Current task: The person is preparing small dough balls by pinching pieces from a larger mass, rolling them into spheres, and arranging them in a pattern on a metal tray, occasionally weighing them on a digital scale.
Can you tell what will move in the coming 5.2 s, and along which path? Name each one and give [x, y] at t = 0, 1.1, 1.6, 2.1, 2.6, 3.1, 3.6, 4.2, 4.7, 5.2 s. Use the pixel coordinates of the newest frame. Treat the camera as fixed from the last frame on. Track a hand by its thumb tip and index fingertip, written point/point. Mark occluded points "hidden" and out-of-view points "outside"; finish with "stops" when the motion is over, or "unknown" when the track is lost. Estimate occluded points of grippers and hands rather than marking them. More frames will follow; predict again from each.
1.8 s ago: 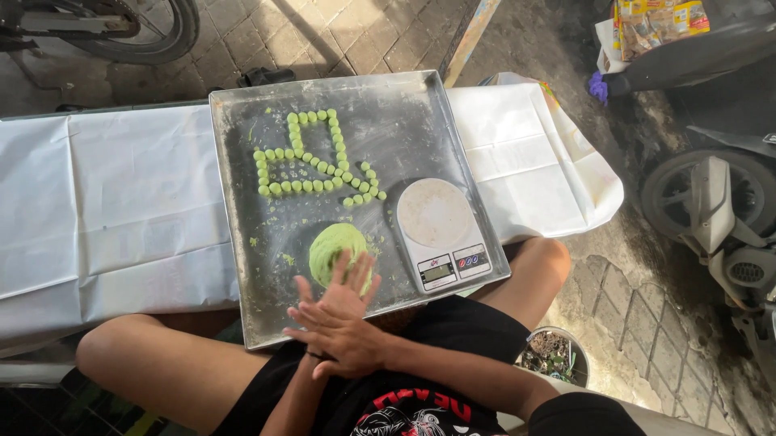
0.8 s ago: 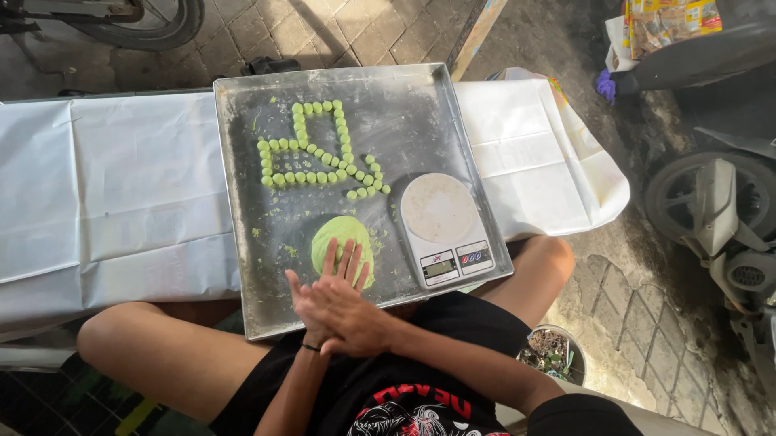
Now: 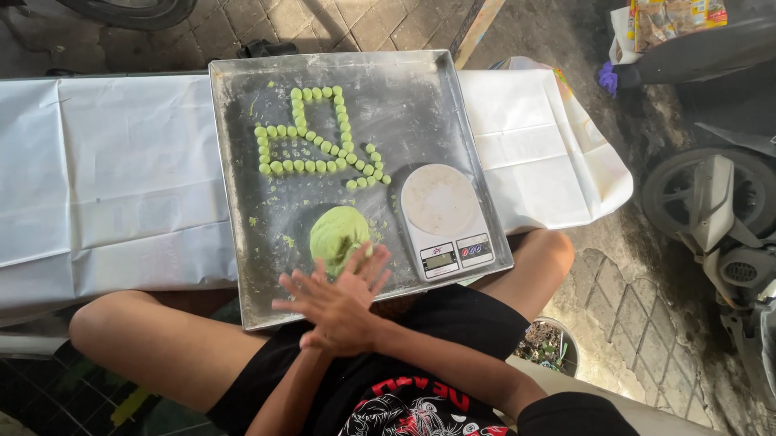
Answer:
left hand: [306, 257]/[364, 239] [293, 271]/[321, 234] [286, 255]/[332, 224] [315, 258]/[368, 244] [303, 253]/[346, 228] [322, 250]/[340, 245] [287, 116]/[290, 118] [287, 120]/[288, 117] [286, 121]/[289, 116] [344, 235]/[341, 215]
right hand: [300, 342]/[275, 294] [314, 327]/[295, 280] [314, 313]/[306, 268] [313, 305]/[301, 260] [319, 301]/[311, 254] [341, 227]/[334, 210] [328, 245]/[327, 219] [327, 245]/[327, 218] [338, 241]/[342, 215] [352, 249]/[348, 228]

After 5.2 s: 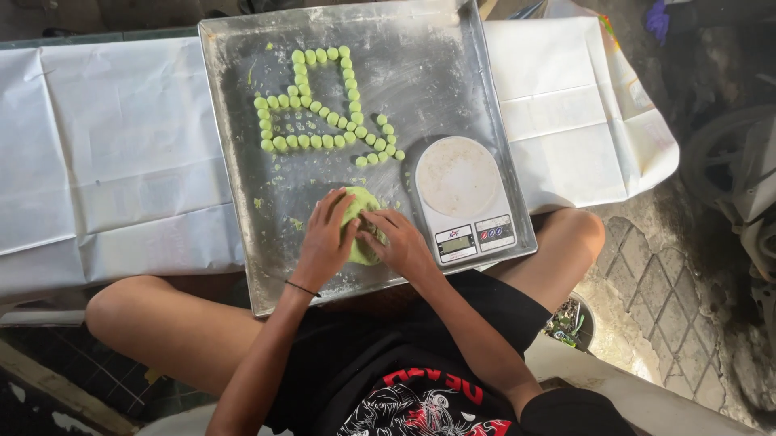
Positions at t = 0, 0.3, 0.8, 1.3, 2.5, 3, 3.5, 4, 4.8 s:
right hand: [366, 233]/[361, 212] [367, 235]/[362, 218] [371, 235]/[373, 228] [375, 242]/[375, 227] [448, 203]/[460, 193] [451, 188]/[451, 183] [371, 236]/[364, 225] [382, 239]/[382, 240] [451, 182]/[457, 174]

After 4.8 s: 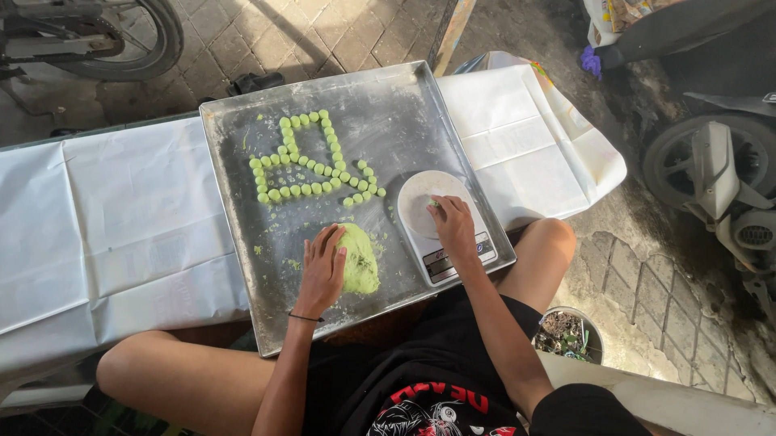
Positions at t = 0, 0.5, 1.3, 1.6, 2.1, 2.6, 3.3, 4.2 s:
small green dough ball: [433, 202] [393, 222] [324, 257] [336, 254] [364, 256] stops
left hand: [346, 249]/[346, 230] [307, 244]/[325, 230] [320, 252]/[317, 227] [331, 254]/[339, 232] [357, 254]/[369, 239] [364, 260]/[367, 259] [366, 260]/[371, 244] [364, 261]/[375, 247]
right hand: [429, 206]/[434, 199] [324, 289]/[317, 268] [373, 266]/[368, 260] [373, 265]/[375, 264] [364, 265]/[364, 248] [372, 259]/[368, 255] [371, 257]/[367, 258] [369, 265]/[367, 259]

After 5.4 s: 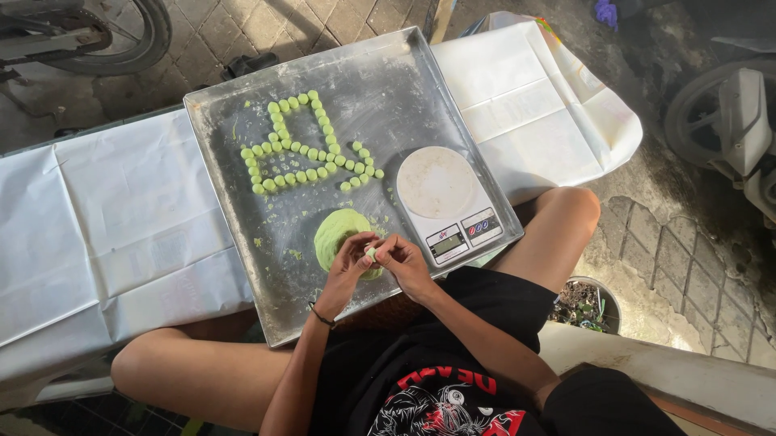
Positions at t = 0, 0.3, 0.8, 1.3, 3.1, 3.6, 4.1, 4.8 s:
small green dough ball: [371, 253] [373, 254] [370, 255] hidden [391, 313] [393, 311] hidden hidden
left hand: [371, 254]/[372, 231] [376, 257]/[376, 233] [371, 256]/[375, 231] [324, 241]/[343, 227] [383, 261]/[388, 243] [382, 259]/[387, 243] [348, 291]/[332, 304] [348, 268]/[373, 225]
right hand: [375, 249]/[376, 252] [376, 245]/[375, 251] [370, 250]/[372, 253] [348, 286]/[343, 268] unknown

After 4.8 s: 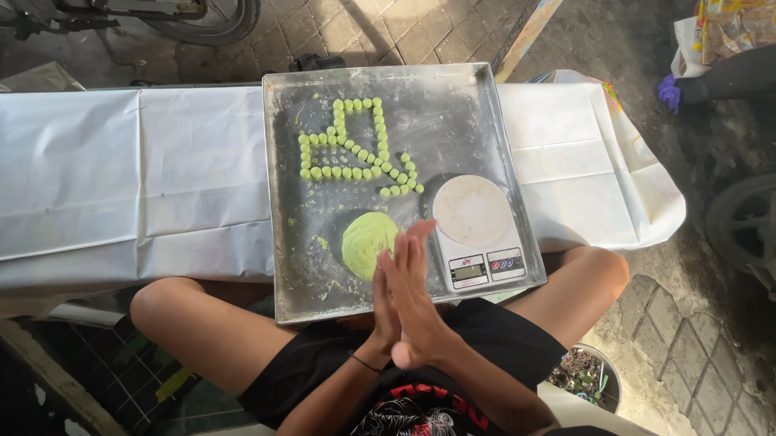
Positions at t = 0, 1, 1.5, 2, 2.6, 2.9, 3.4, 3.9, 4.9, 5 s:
small green dough ball: hidden hidden hidden hidden hidden hidden hidden [343, 140] [320, 124] [320, 124]
left hand: [378, 263]/[410, 230] [339, 225]/[383, 208] [350, 283]/[365, 216] [329, 216]/[379, 205] [333, 215]/[374, 204] [360, 218]/[382, 209] [332, 206]/[348, 201] [309, 208]/[334, 199] [321, 202]/[343, 196] [335, 203]/[349, 195]
right hand: [396, 359]/[389, 254] [353, 264]/[347, 207] [332, 268]/[322, 226] [336, 287]/[327, 239] [333, 260]/[327, 212] [332, 261]/[327, 220] [335, 250]/[333, 233] [341, 150]/[345, 137] [323, 131]/[327, 120] [344, 162]/[345, 157]

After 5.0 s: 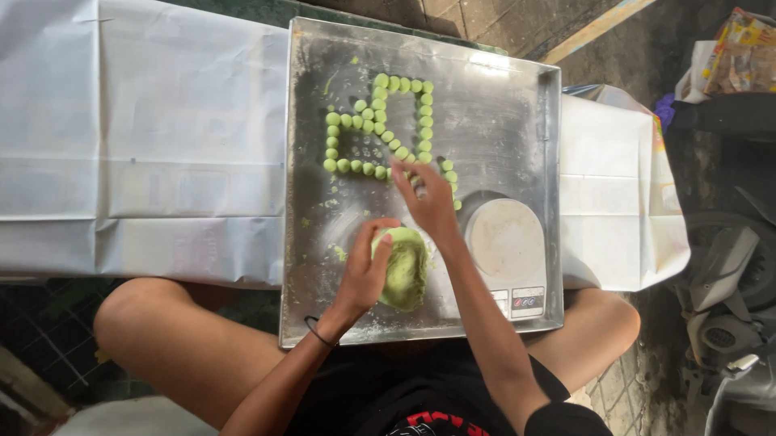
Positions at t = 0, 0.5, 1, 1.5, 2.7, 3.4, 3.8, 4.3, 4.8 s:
small green dough piece: hidden hidden hidden [456, 270] [512, 246] [502, 239] stops
left hand: [383, 232]/[395, 218] [415, 257]/[415, 233] [421, 256]/[419, 238] [415, 253]/[416, 239] [413, 252]/[414, 236] stops
right hand: [393, 173]/[392, 164] [413, 270]/[428, 242] [424, 262]/[425, 254] [449, 271]/[451, 264] [506, 250]/[512, 242] [420, 267]/[422, 247] [423, 273]/[422, 261] [441, 288]/[441, 283] [502, 250]/[503, 246]

